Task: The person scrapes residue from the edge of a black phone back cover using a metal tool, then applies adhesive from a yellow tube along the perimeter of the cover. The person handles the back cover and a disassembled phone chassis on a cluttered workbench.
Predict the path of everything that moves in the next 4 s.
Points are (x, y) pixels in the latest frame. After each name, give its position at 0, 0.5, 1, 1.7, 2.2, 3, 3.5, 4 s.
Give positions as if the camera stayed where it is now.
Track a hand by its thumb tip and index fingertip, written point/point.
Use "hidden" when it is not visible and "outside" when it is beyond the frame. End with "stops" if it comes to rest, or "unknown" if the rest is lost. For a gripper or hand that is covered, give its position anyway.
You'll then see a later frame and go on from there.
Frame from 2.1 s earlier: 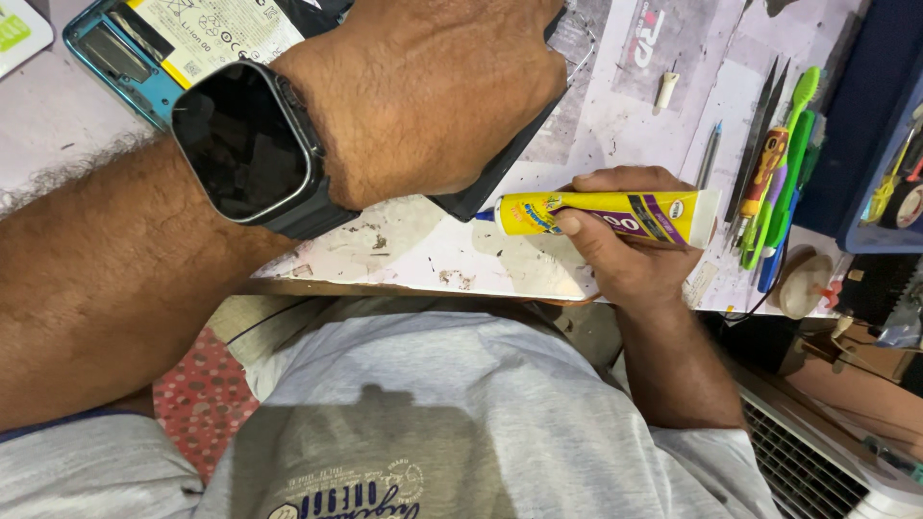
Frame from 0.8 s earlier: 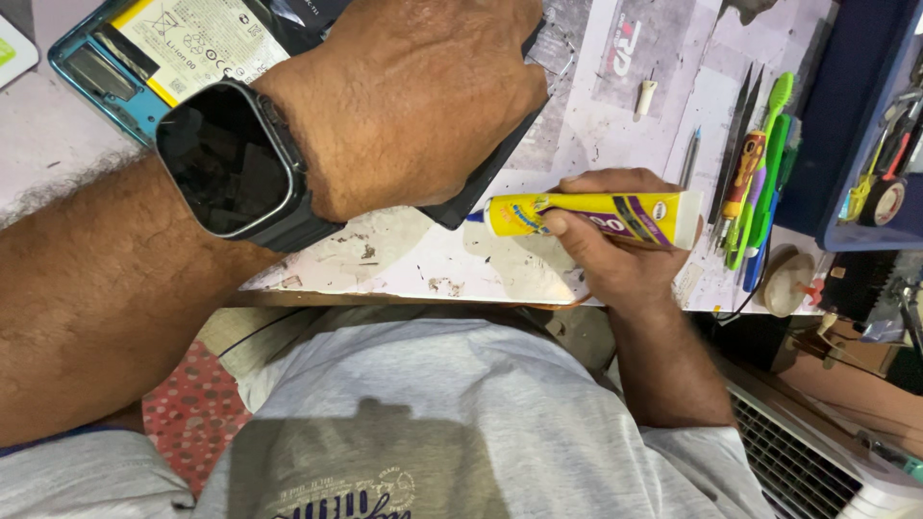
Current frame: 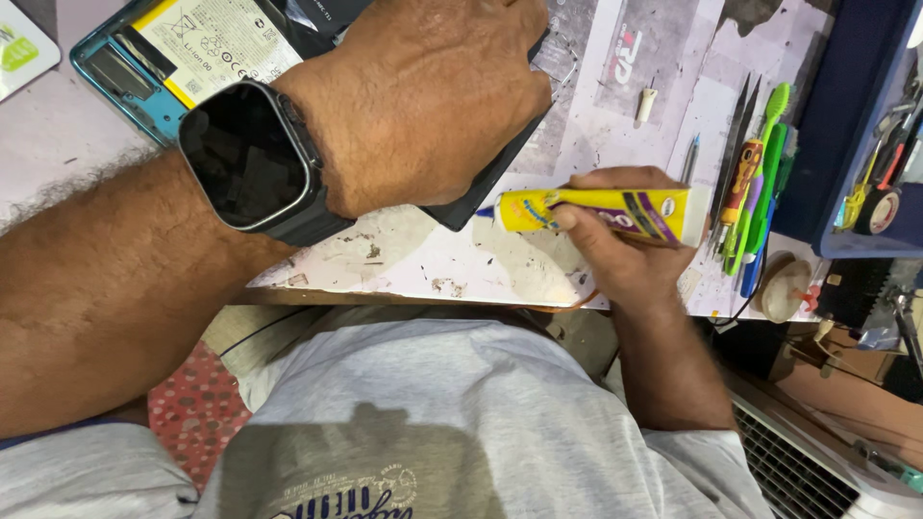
yellow glue tube: (598, 213) (603, 208) (617, 192) (627, 182) (624, 182) (638, 161) (643, 157) (657, 144)
right hand: (563, 209)/(589, 184) (572, 199)/(600, 176) (581, 185)/(610, 162) (591, 173)/(624, 149) (589, 175)/(620, 152) (606, 154)/(635, 131) (613, 146)/(638, 126) (624, 133)/(655, 112)

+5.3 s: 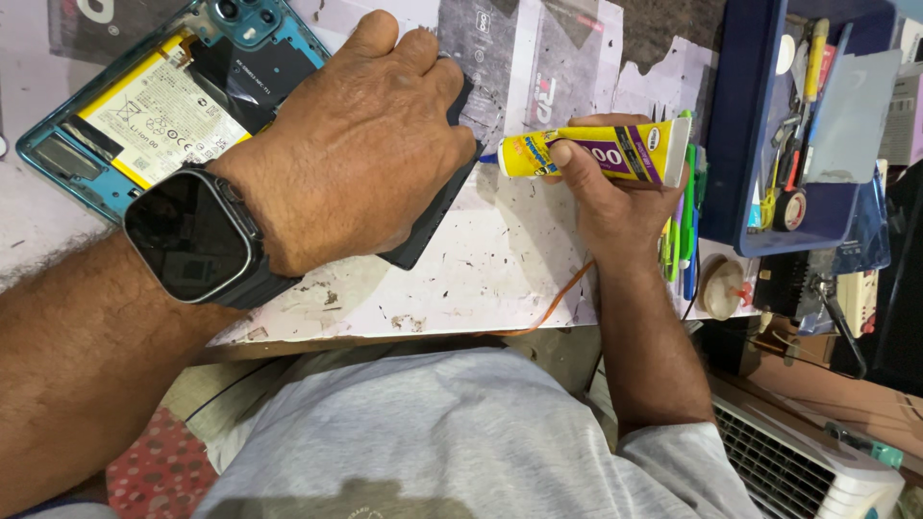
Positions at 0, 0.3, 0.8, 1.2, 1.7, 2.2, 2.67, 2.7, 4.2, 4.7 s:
yellow glue tube: (591, 153) (595, 148) (598, 145) (603, 142) (598, 138) (603, 133) (597, 138) (597, 138) (610, 123) (606, 132)
left hand: (417, 164)/(428, 152) (415, 164)/(427, 153) (417, 162)/(427, 155) (419, 166)/(424, 155) (413, 169)/(427, 159) (409, 176)/(429, 159) stops
right hand: (564, 145)/(585, 125) (565, 140)/(586, 120) (570, 136)/(589, 116) (574, 133)/(592, 114) (575, 127)/(593, 110) (580, 122)/(595, 105) (573, 130)/(589, 112) (573, 130)/(589, 113) (586, 111)/(598, 98) (582, 120)/(597, 105)

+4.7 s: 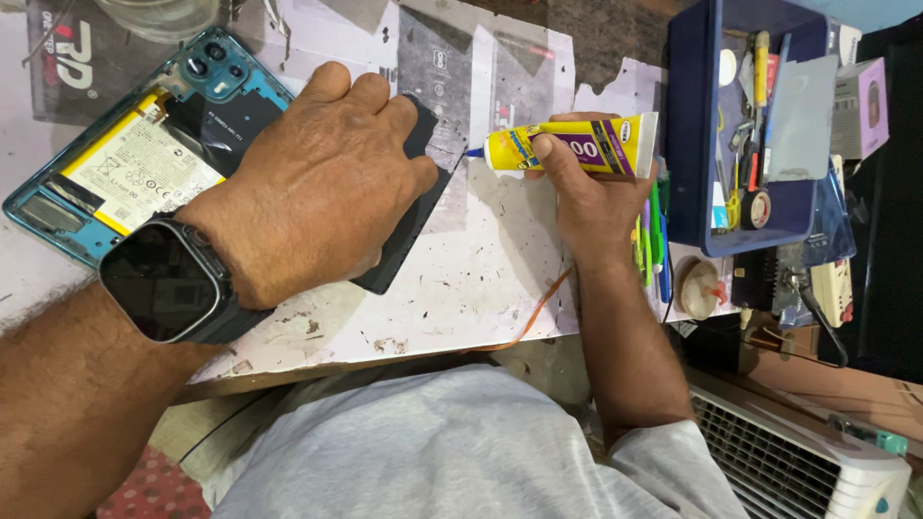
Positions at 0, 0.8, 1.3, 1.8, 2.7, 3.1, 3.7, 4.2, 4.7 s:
yellow glue tube: (568, 147) (568, 142) (572, 139) (566, 141) (596, 169) (586, 181) (574, 174) (570, 166) (569, 163)
black phone back cover: (394, 216) (393, 217) (394, 216) (385, 214) (410, 180) (407, 185) stops
left hand: (373, 208)/(396, 187) (387, 215)/(401, 188) (387, 221)/(399, 180) (389, 192)/(397, 190) (401, 190)/(402, 188) (391, 193)/(407, 200) (391, 199)/(407, 200) stops
right hand: (544, 138)/(558, 122) (533, 105)/(549, 88) (540, 112)/(553, 96) (543, 130)/(556, 115) (573, 168)/(591, 148) (558, 182)/(577, 159) (545, 174)/(562, 151) (541, 165)/(554, 145) (542, 160)/(556, 139)

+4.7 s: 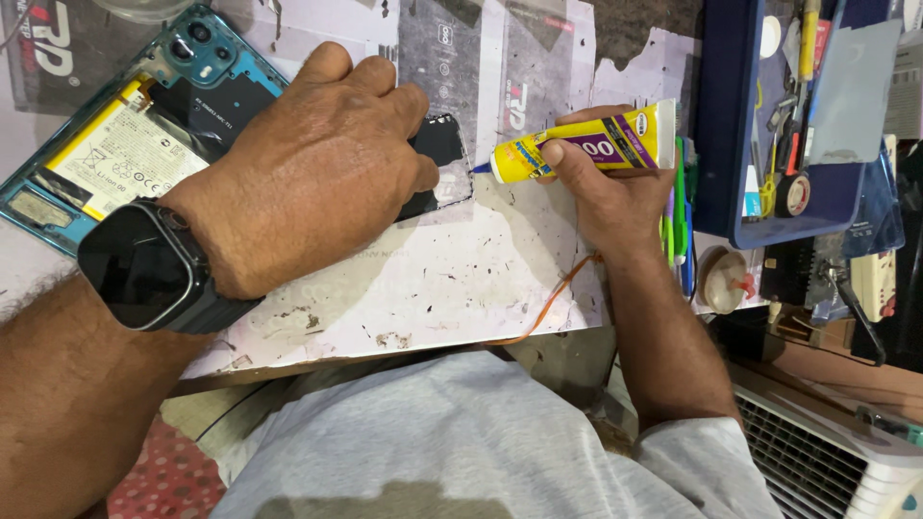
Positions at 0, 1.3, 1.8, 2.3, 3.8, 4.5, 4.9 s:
yellow glue tube: (581, 147) (573, 112) (567, 98) (565, 93) (569, 103) (570, 106) (571, 125)
right hand: (552, 144)/(568, 122) (543, 106)/(556, 89) (537, 91)/(550, 73) (536, 88)/(551, 68) (539, 98)/(553, 80) (541, 99)/(553, 81) (542, 117)/(557, 98)

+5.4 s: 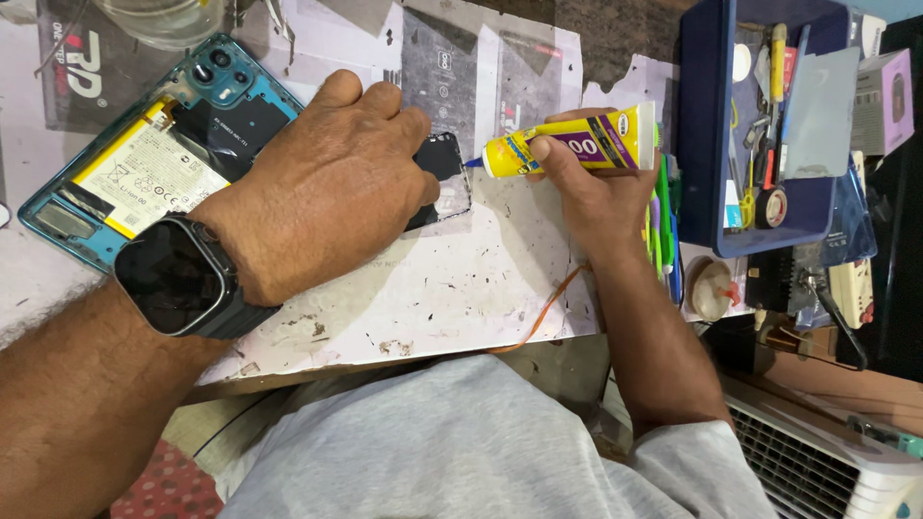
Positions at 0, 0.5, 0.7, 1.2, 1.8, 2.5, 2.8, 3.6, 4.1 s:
yellow glue tube: (567, 146) (569, 148) (568, 146) (569, 146) (572, 160) (571, 158) (577, 173) (579, 181) (577, 193)
black phone back cover: (410, 189) (411, 186) (411, 186) (416, 187) (417, 188) (421, 189) (422, 190) stops
right hand: (541, 138)/(555, 121) (542, 142)/(557, 123) (543, 141)/(557, 122) (545, 143)/(559, 125) (545, 150)/(559, 132) (547, 154)/(560, 138) (552, 165)/(566, 148) (553, 175)/(564, 160) (552, 188)/(567, 171)

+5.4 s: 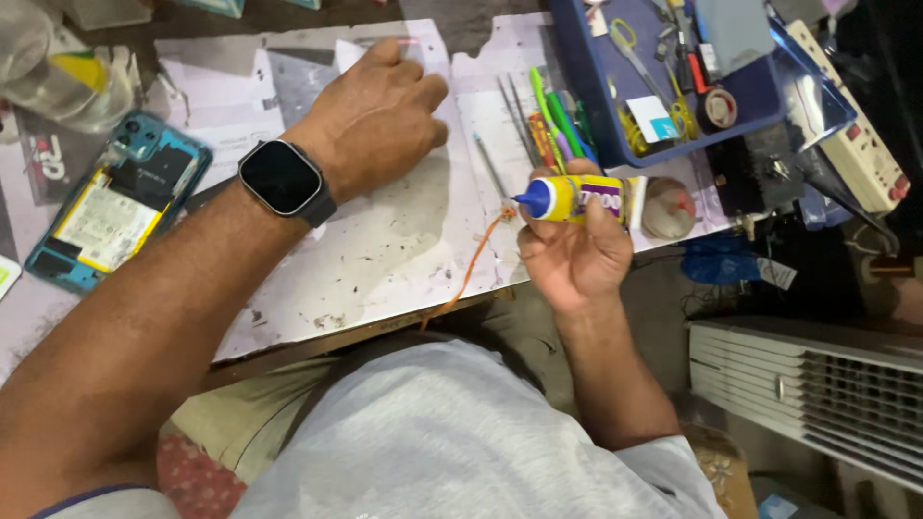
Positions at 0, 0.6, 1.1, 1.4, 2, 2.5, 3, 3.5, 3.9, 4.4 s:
yellow glue tube: (580, 199) (585, 210) (618, 216) (611, 211) (589, 211) (585, 206) (595, 219) (544, 230) stops
small white glue cap: hidden hidden hidden hidden hidden hidden (461, 226) (452, 250) stops
left hand: (418, 137)/(423, 143) (418, 140)/(423, 132) (388, 68)/(401, 72) (383, 34)/(391, 29) (387, 24)/(380, 19) (420, 44)/(397, 42) (479, 253)/(470, 230) (451, 278)/(454, 259) (453, 273)/(458, 250) (457, 278)/(460, 254)
right hand: (604, 205)/(580, 168) (592, 210)/(574, 177) (614, 211)/(599, 180) (606, 213)/(592, 182) (583, 213)/(571, 185) (575, 206)/(557, 174) (606, 232)/(583, 187) (559, 234)/(525, 204) stops

